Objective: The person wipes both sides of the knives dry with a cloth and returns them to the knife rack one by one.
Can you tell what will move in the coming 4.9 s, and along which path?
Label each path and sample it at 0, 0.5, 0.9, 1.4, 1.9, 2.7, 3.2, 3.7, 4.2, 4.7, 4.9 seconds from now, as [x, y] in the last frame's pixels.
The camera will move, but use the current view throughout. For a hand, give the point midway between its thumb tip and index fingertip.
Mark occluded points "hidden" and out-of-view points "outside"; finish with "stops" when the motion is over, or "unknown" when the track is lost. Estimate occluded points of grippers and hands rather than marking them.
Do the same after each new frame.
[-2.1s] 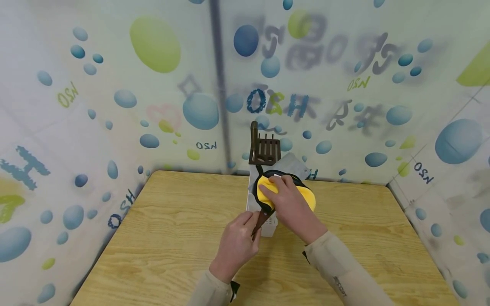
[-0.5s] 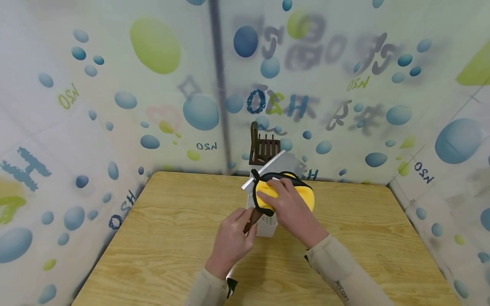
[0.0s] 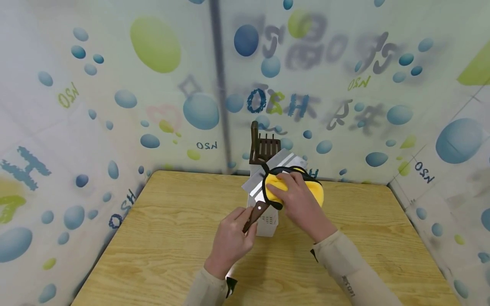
steel cleaver with brown wooden handle: [263, 190] [263, 190] [263, 190] [265, 189] [266, 187] [271, 175] [271, 166] [269, 161] [270, 153] [270, 151] [270, 149]
yellow cloth with black trim: [293, 188] [296, 187] [292, 189] [287, 193] [294, 188] [325, 182] [329, 198] [326, 212] [332, 218] [333, 222] [335, 222]
left hand: [251, 216] [252, 215] [252, 216] [255, 214] [258, 214] [255, 204] [250, 197] [247, 189] [246, 179] [246, 170] [245, 166]
right hand: [271, 191] [273, 189] [269, 194] [265, 198] [273, 193] [306, 180] [310, 190] [307, 203] [310, 209] [310, 212] [303, 207]

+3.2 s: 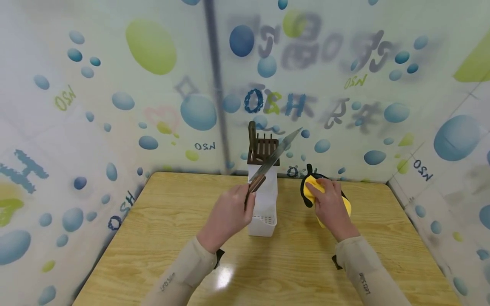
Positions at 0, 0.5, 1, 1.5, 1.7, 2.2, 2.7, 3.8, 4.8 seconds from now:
steel cleaver with brown wooden handle: [267, 166] [266, 161] [266, 153] [266, 151] [266, 149] [265, 142] [266, 140] [266, 142] [267, 137]
yellow cloth with black trim: [326, 197] [324, 211] [331, 217] [332, 221] stops
left hand: [247, 197] [244, 189] [242, 179] [243, 170] [242, 166] [242, 153] [245, 145] [249, 139] [248, 121]
right hand: [308, 190] [305, 203] [308, 209] [309, 211] [301, 207] [274, 202] [266, 204] stops

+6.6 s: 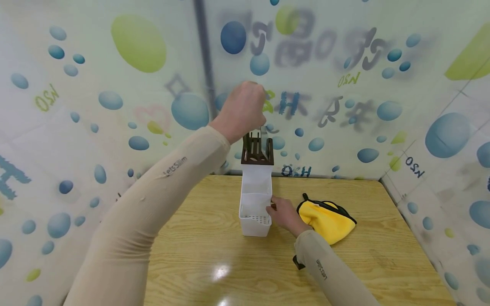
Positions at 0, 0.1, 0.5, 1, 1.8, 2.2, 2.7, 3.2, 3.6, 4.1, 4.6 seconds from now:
steel cleaver with brown wooden handle: [260, 131] [260, 131] [262, 129] [263, 127] [266, 125] [271, 126] [271, 127] [271, 129] [271, 131] [270, 135] [272, 138]
left hand: [252, 113] [252, 113] [255, 110] [258, 102] [262, 100] [270, 98] [270, 101] [270, 104] [271, 107] [269, 112] [270, 116]

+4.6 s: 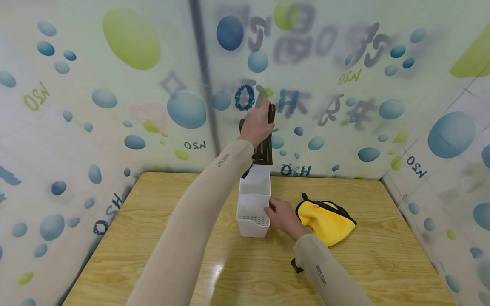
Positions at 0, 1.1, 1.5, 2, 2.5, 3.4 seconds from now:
left hand: [269, 114] [266, 117] [265, 121] [265, 122] [266, 121] [269, 132]

